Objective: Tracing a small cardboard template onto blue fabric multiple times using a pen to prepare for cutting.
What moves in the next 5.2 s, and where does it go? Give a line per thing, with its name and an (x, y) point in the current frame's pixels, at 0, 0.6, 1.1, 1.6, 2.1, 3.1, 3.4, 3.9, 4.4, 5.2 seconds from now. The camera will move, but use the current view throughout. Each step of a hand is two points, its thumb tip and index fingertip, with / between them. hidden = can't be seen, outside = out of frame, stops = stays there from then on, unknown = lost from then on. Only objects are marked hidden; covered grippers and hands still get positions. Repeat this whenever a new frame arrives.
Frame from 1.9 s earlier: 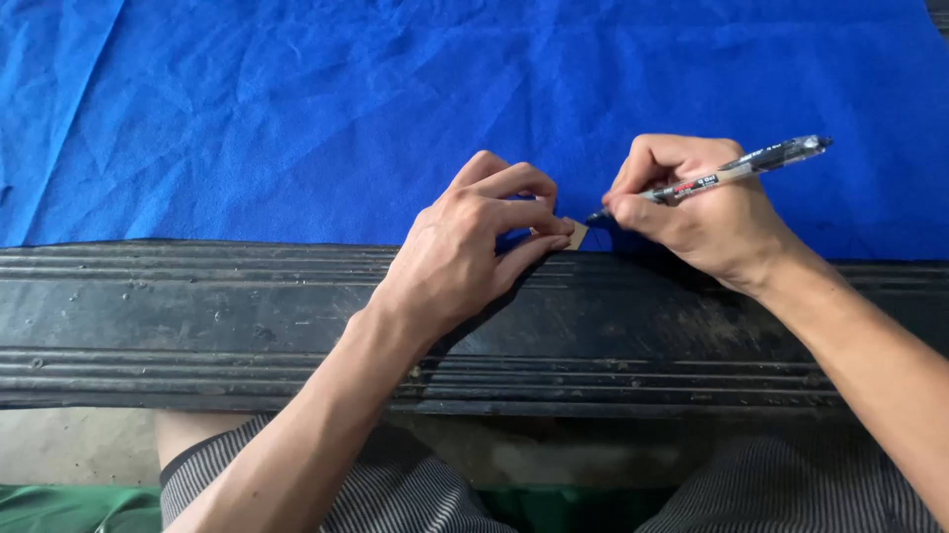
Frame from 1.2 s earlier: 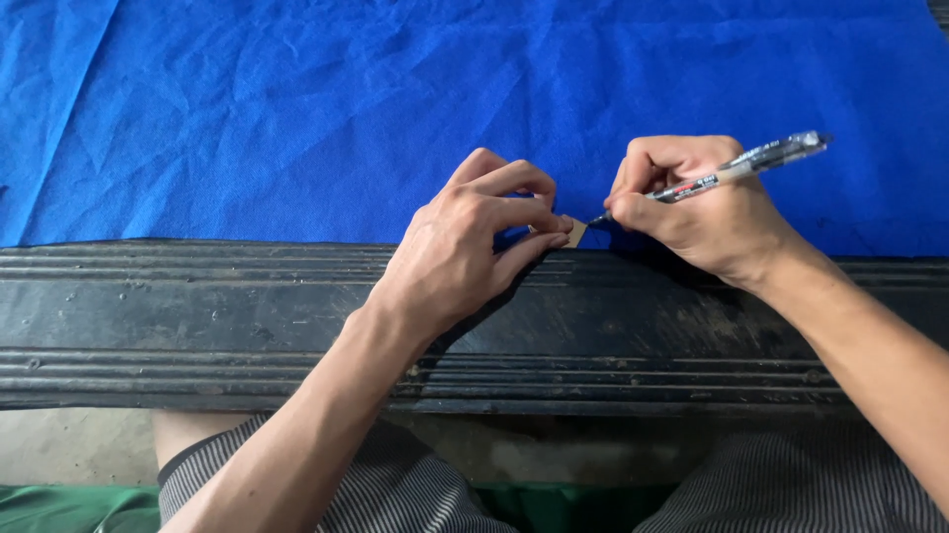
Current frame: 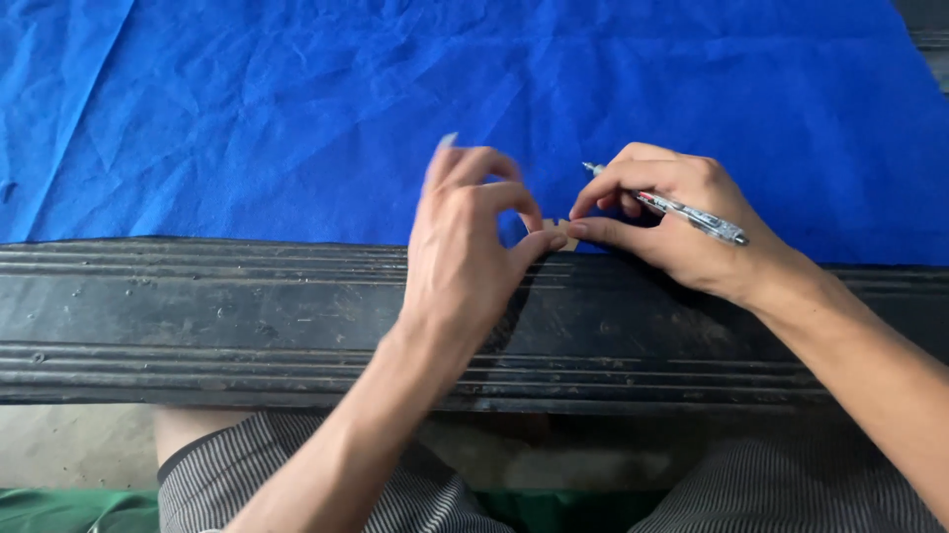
clear ballpoint pen: (664, 204) (667, 213) (665, 207) (632, 148) (618, 163) (630, 153) (626, 153) (624, 154) (624, 157) (642, 149)
left hand: (567, 233)/(541, 231) (546, 226)/(535, 221) (547, 229)/(516, 210) (549, 228)/(509, 199) (546, 232)/(505, 200) (549, 230)/(523, 221) stops
right hand: (568, 231)/(574, 220) (573, 229)/(572, 222) (571, 233)/(570, 220) (548, 194)/(557, 188) (542, 210)/(549, 206) (558, 202)/(569, 200) (555, 204)/(565, 201) (552, 206)/(563, 201) (551, 208)/(559, 201) (561, 199)/(579, 199)

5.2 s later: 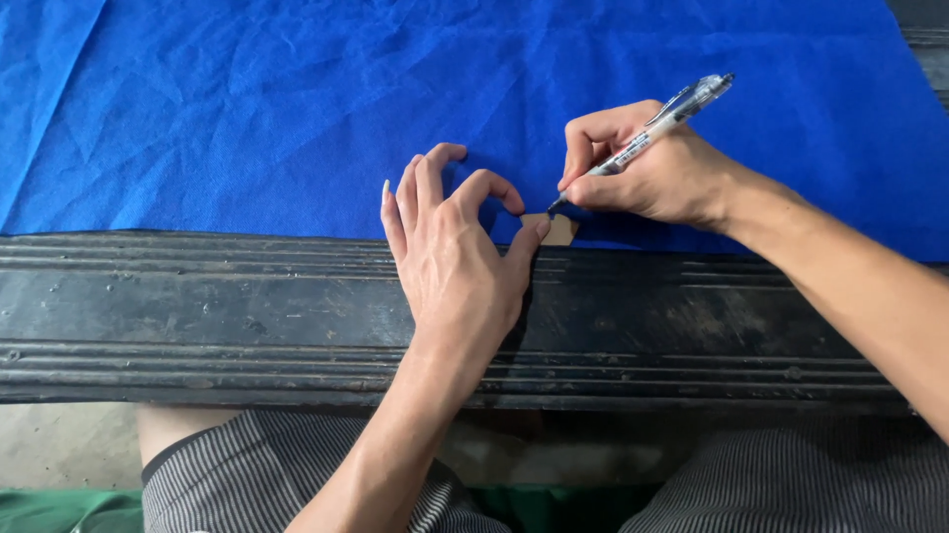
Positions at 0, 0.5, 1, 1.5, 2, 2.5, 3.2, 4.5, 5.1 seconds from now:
clear ballpoint pen: (641, 142) (656, 165) (653, 159) (660, 162) (644, 142) (604, 117) (613, 122) stops
right hand: (558, 193)/(576, 193) (565, 207)/(583, 200) (562, 206)/(583, 201) (566, 212)/(582, 205) (566, 207)/(586, 199) (555, 199)/(587, 189) (563, 198)/(583, 193) (565, 196)/(586, 188) (574, 197)/(584, 189)

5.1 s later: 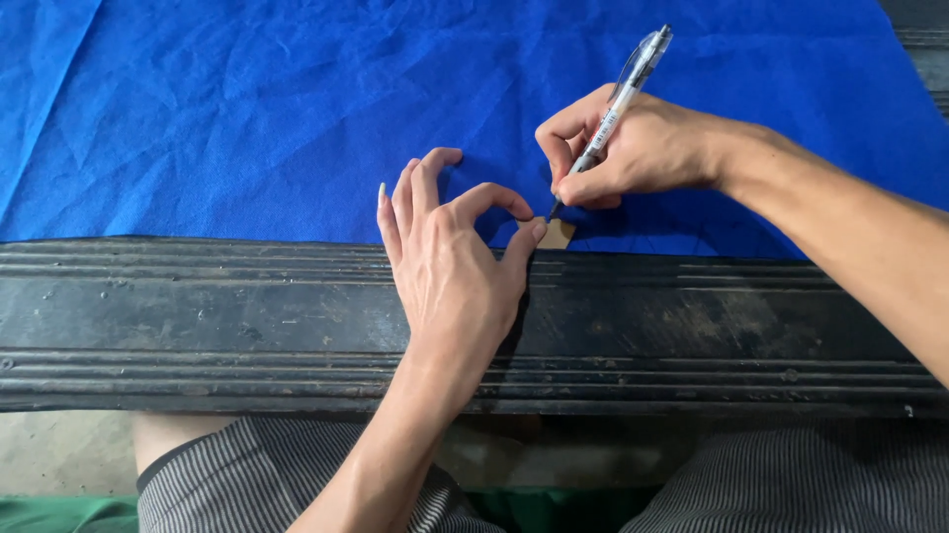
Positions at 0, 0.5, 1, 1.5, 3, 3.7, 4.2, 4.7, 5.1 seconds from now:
clear ballpoint pen: (609, 123) (616, 120) (637, 135) (658, 126) (694, 228) (582, 271) (546, 285) (545, 297) (549, 288)
small cardboard template: (549, 234) (548, 234) (549, 234) (549, 234) (548, 233) (532, 227) stops
left hand: (542, 225)/(531, 217) (542, 227)/(531, 218) (543, 225)/(532, 220) (542, 226)/(531, 219) (551, 238)/(566, 148) (551, 236)/(576, 121) stops
right hand: (569, 201)/(579, 193) (562, 190)/(577, 184) (566, 198)/(588, 193) (573, 175)/(595, 180) (620, 181)/(602, 148) (522, 244)/(535, 244) (515, 238)/(535, 264) (519, 245)/(547, 276) (514, 242)/(539, 269)

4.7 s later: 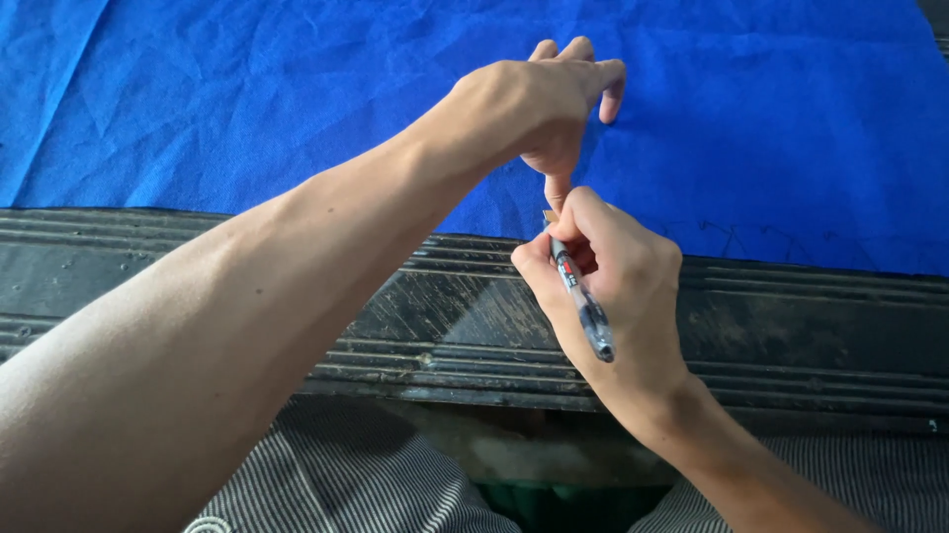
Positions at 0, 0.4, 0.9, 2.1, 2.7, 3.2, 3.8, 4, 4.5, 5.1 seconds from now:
clear ballpoint pen: (577, 289) (581, 280) (587, 288) (602, 297) (602, 293) (613, 292) (749, 264) (790, 232) (850, 187) (834, 192)
small cardboard template: (552, 218) (550, 216) (553, 219) (559, 226) (557, 223) (561, 227) (548, 94) (509, 113) (507, 148) (531, 159)
left hand: (564, 219)/(606, 118) (564, 219)/(604, 115) (571, 225)/(601, 118) (573, 223)/(598, 121) (572, 228)/(602, 121) (571, 231)/(596, 124) (535, 96)/(546, 46) (490, 120)/(514, 89) (507, 146)/(524, 131) (543, 156)/(557, 153)
right hand: (550, 235)/(582, 267) (547, 231)/(573, 260) (552, 234)/(585, 270) (565, 239)/(611, 283) (555, 235)/(598, 280) (567, 232)/(611, 284) (678, 203)/(673, 206) (704, 175)/(708, 194) (799, 136)/(778, 179) (761, 168)/(773, 225)

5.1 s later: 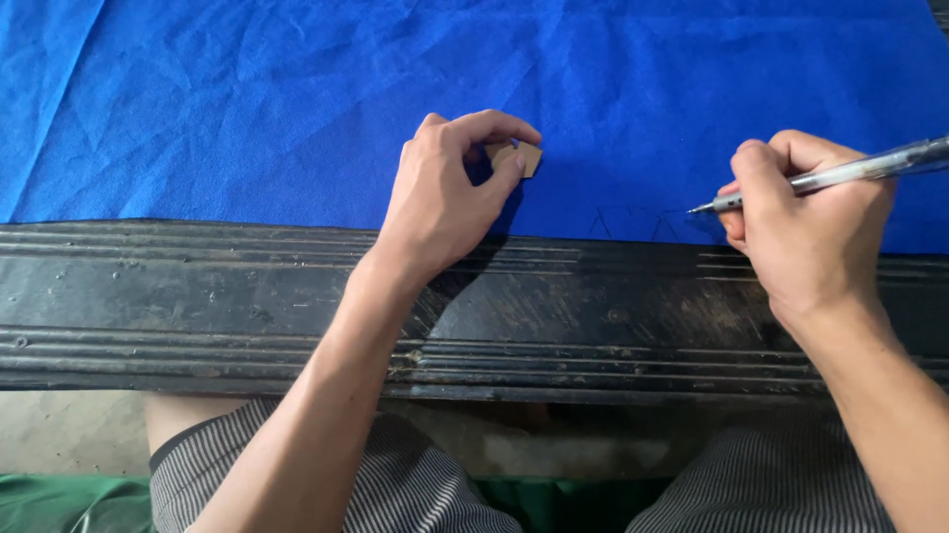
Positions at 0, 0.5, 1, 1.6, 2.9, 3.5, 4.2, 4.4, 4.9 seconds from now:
clear ballpoint pen: (823, 178) (776, 168) (761, 172) (709, 194) (711, 198) (710, 199) (738, 201) (745, 210) (699, 213)
small cardboard template: (515, 157) (550, 189) (557, 212) (564, 217) (567, 219) (569, 221) (569, 218) (569, 210) (566, 196)
left hand: (526, 154)/(541, 149) (569, 186)/(565, 182) (558, 201)/(564, 198) (560, 196)/(571, 193) (560, 197)/(574, 205) (561, 196)/(576, 205) (565, 197)/(574, 201) (566, 195)/(575, 193) (559, 188)/(566, 192)
right hand: (749, 156)/(762, 214) (648, 146)/(687, 197) (636, 151)/(677, 200) (593, 171)/(631, 218) (587, 176)/(622, 223) (588, 174)/(623, 224) (622, 147)/(647, 185) (631, 151)/(607, 188) (576, 202)/(622, 175)

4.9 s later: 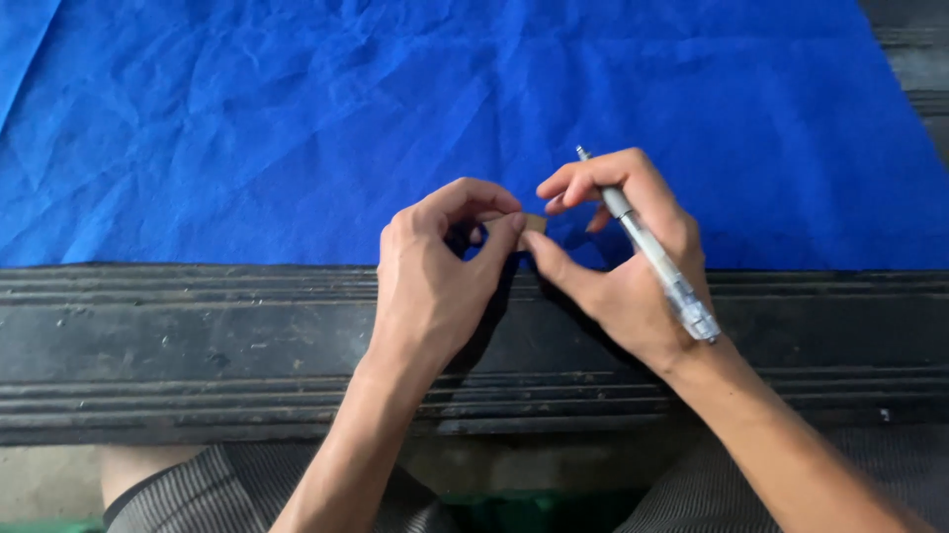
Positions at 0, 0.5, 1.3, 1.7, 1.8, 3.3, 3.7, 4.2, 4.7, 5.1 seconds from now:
clear ballpoint pen: (645, 243) (647, 253) (732, 235) (752, 237) (754, 236) (733, 225) (702, 234) (718, 245) (711, 250) (689, 240)
small cardboard template: (519, 227) (530, 224) (522, 249) (525, 249) (528, 249) (531, 251) (527, 251) (532, 249) stops
left hand: (513, 217)/(520, 221) (530, 216)/(533, 211) (525, 259)/(534, 233) (538, 263)/(548, 224) (534, 261)/(547, 229) (536, 253)/(543, 248) (537, 247)/(548, 229) (531, 248)/(543, 234) (534, 251)/(546, 240) (539, 253)/(540, 249)
right hand: (528, 232)/(570, 207) (539, 244)/(568, 219) (645, 204)/(638, 186) (663, 198)/(647, 184) (662, 203)/(648, 184) (648, 185)/(673, 174) (594, 231)/(592, 221) (613, 227)/(615, 224) (602, 236)/(605, 232) (587, 236)/(586, 237)

